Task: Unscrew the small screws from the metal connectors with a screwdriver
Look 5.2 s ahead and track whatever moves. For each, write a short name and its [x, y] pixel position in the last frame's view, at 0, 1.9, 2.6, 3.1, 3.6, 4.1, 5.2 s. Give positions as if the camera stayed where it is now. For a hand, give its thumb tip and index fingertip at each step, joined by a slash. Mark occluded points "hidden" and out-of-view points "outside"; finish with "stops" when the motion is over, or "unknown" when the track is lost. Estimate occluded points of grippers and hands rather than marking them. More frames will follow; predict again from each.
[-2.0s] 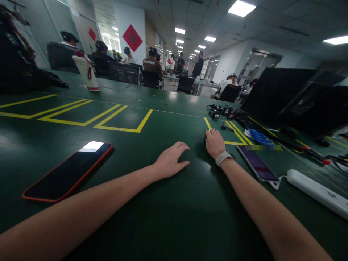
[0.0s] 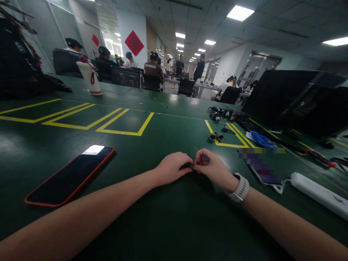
purple-handled screwdriver: [202, 156] [228, 119] [199, 147] [201, 152] [206, 157] [202, 157] [207, 179]
round metal connector: [226, 128] [225, 122] [184, 152] [176, 156] [172, 155] [174, 163] [175, 166]
left hand: [191, 171]/[192, 167] [189, 170]/[193, 168] [182, 164]/[181, 146] [174, 161]/[178, 148] [171, 159]/[176, 148] [174, 166]/[181, 156] [181, 167]/[180, 159]
right hand: [194, 168]/[196, 162] [224, 118]/[226, 116] [179, 161]/[192, 150] [192, 156]/[190, 149] [201, 149]/[201, 162] [195, 152]/[197, 164] [196, 177]/[192, 181]

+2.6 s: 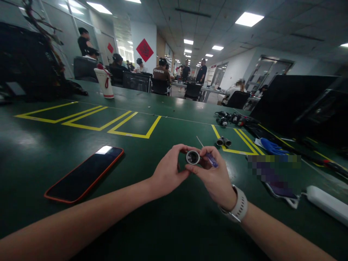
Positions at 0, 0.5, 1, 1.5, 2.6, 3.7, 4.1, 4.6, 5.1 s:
purple-handled screwdriver: [208, 154] [209, 158] [215, 163] [210, 163] [217, 187] [217, 179] [217, 173] [209, 173] [207, 170]
round metal connector: [192, 157] [183, 161] [180, 160] [182, 167] [184, 171] [183, 170] [181, 164] [178, 168] [179, 170]
left hand: [189, 169]/[189, 151] [182, 166]/[186, 153] [179, 163]/[184, 153] [181, 170]/[188, 161] [189, 172]/[188, 164] [190, 179]/[189, 162] [189, 172]/[185, 163] [191, 174]/[184, 172] [189, 175]/[183, 174]
right hand: [187, 167]/[200, 156] [200, 162]/[199, 155] [209, 155]/[209, 168] [203, 158]/[204, 170] [205, 184]/[201, 188] [206, 177]/[203, 182] [209, 170]/[205, 174] [203, 174]/[200, 176] [202, 168]/[198, 171]

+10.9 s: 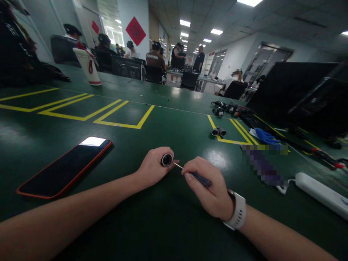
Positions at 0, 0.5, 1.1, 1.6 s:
purple-handled screwdriver: [192, 174] [186, 180] [183, 182] [195, 159]
right hand: [188, 175]/[182, 179] [182, 181]/[173, 181] [181, 185]/[172, 186] [194, 155]/[191, 162]

